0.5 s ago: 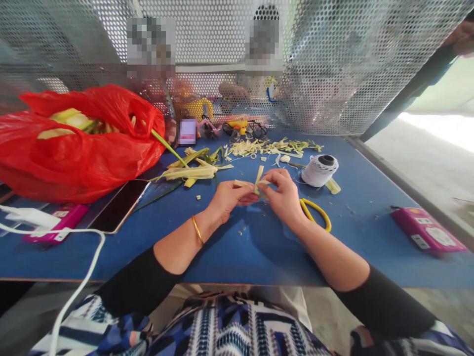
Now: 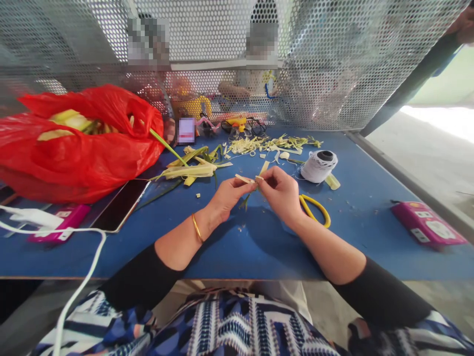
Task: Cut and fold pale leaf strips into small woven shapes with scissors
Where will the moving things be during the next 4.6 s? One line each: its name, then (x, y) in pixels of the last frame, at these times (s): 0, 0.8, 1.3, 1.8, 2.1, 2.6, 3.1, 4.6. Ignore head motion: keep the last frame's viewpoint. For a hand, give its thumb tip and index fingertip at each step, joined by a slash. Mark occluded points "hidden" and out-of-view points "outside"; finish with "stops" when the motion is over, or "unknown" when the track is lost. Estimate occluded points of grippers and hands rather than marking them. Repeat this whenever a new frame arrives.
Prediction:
left hand: (261, 186)/(256, 186) (260, 185)/(252, 183) (260, 185)/(251, 184) (259, 185)/(252, 187) (261, 186)/(255, 187) (254, 183)/(250, 187) (257, 187)/(252, 187) (249, 181)/(246, 184)
right hand: (259, 181)/(261, 185) (257, 181)/(264, 168) (256, 181)/(263, 166) (255, 180)/(258, 171) (256, 180)/(260, 177) (255, 182)/(247, 179) (258, 183)/(257, 188) (258, 206)/(257, 204)

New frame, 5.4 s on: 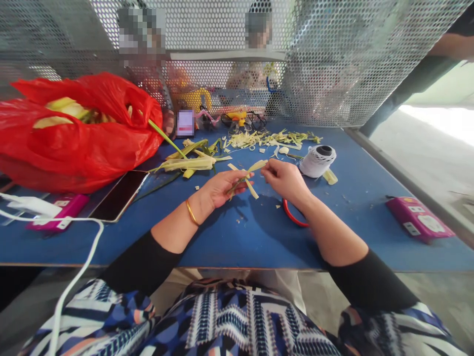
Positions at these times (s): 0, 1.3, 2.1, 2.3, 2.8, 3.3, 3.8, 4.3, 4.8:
small woven pale leaf shape: (246, 177) (255, 195) (246, 176) (246, 180) (249, 185) (254, 176) (241, 176) (256, 191) (246, 173)
left hand: (250, 174)/(250, 174) (265, 196)/(259, 195) (250, 174)/(247, 177) (252, 176)/(251, 178) (254, 186)/(254, 189) (259, 177)/(256, 174) (247, 171)/(244, 172) (261, 196)/(256, 191) (251, 170)/(247, 170)
right hand: (263, 173)/(262, 178) (253, 182)/(260, 183) (249, 183)/(250, 191) (252, 176)/(254, 185) (255, 174)/(258, 181) (251, 179)/(258, 183) (251, 179)/(253, 187) (255, 174)/(259, 180) (247, 183)/(253, 189)

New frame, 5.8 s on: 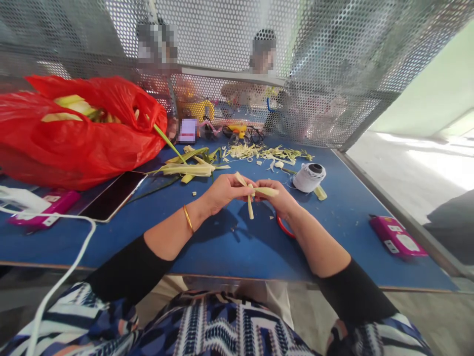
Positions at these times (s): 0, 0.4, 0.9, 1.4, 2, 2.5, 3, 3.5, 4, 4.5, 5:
small woven pale leaf shape: (251, 191) (240, 182) (246, 188) (250, 204) (243, 207) stops
left hand: (257, 193)/(254, 189) (243, 180)/(242, 180) (242, 189)/(247, 191) (245, 205)/(241, 204) (229, 201)/(236, 204) (241, 198)/(236, 202) (248, 207)/(246, 203) (252, 205)/(245, 203) (251, 200)/(244, 198) (246, 202)/(243, 198) (242, 201)/(242, 198)
right hand: (248, 191)/(252, 194) (247, 191)/(250, 196) (251, 183)/(255, 187) (246, 195)/(250, 197) (246, 203)/(249, 207) (249, 206)/(248, 210) (246, 204)/(250, 208) (250, 194)/(247, 189) (248, 200)/(247, 203) (248, 201)/(249, 203) (248, 202)/(238, 196)

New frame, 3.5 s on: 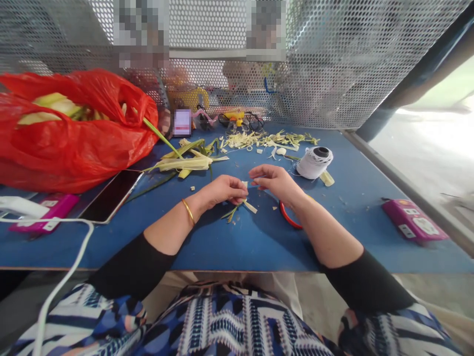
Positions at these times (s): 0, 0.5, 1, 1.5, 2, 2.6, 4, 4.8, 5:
small woven pale leaf shape: (241, 203) (241, 203) (241, 203) (241, 203) (241, 203) (241, 203) (241, 203) (245, 195) (243, 192)
left hand: (253, 197)/(246, 195) (252, 192)/(244, 190) (247, 193)/(244, 190) (243, 193)/(242, 190) (237, 186)/(240, 187) (240, 185)/(242, 186) (240, 183)/(243, 184) stops
right hand: (251, 185)/(248, 180) (249, 192)/(248, 194) (249, 192)/(250, 195) (249, 194)/(238, 188) (250, 191)/(238, 187) (245, 190)/(240, 189) (245, 187)/(241, 188) (247, 186)/(246, 188) (250, 189)/(247, 191)

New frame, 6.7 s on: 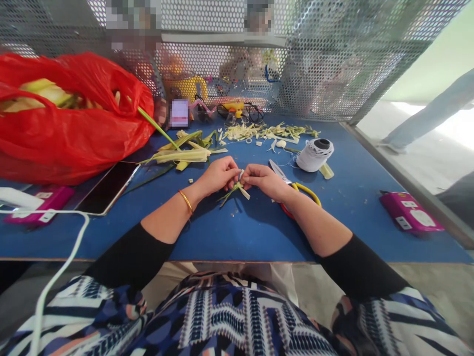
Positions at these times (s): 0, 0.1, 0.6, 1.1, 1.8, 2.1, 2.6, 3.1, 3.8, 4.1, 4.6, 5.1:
small woven pale leaf shape: (238, 186) (238, 186) (238, 186) (245, 168) (243, 172) (240, 171) (233, 170) (229, 162) (226, 159) (229, 161) (232, 165) (232, 166)
red and yellow handled scissors: (295, 187) (295, 187) (295, 187) (295, 187) (295, 187) (295, 187) (295, 187) (289, 185) (258, 194) stops
left hand: (241, 171)/(237, 172) (240, 172)/(237, 173) (242, 170)/(236, 172) (234, 150)/(228, 157) (251, 171)/(247, 173) (247, 171)/(244, 174) (239, 170)/(233, 173) (234, 161)/(233, 163) (230, 157)/(227, 160) (231, 160)/(227, 163) (236, 165)/(231, 167) (235, 166)/(231, 169)
right hand: (242, 181)/(245, 181) (243, 182)/(245, 182) (241, 180)/(243, 178) (249, 164)/(250, 166) (251, 160)/(253, 163) (253, 159)/(256, 160) (281, 170)/(283, 171) (293, 199)/(293, 180) (279, 198)/(257, 195) (275, 192)/(254, 197) (257, 195)/(252, 196) (249, 199)/(247, 197)

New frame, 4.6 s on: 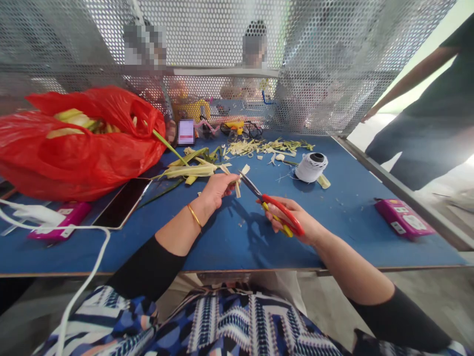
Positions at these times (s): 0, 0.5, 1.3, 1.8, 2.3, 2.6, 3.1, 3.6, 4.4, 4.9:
small woven pale leaf shape: (238, 179) (238, 180) (235, 180) (242, 175) (242, 179) (243, 179) (243, 180) (243, 182) (226, 166) (232, 167)
red and yellow handled scissors: (268, 203) (265, 203) (269, 194) (270, 172) (269, 182) (267, 183) (268, 183) (269, 184) (264, 183) (265, 182)
left hand: (241, 178)/(237, 180) (240, 180)/(237, 182) (243, 176)/(239, 178) (247, 177)/(246, 179) (243, 174)/(246, 180) (243, 176)/(245, 182) (244, 176)/(244, 185) (245, 176)/(246, 182) (223, 158)/(222, 158) (229, 163)/(230, 161)
right hand: (264, 205)/(258, 206) (256, 209)/(253, 208) (263, 197)/(260, 195) (265, 182)/(266, 173) (266, 197)/(260, 185) (265, 197)/(259, 189) (265, 196)/(258, 192) (264, 196)/(260, 189) (260, 197)/(260, 183) (260, 192)/(261, 180)

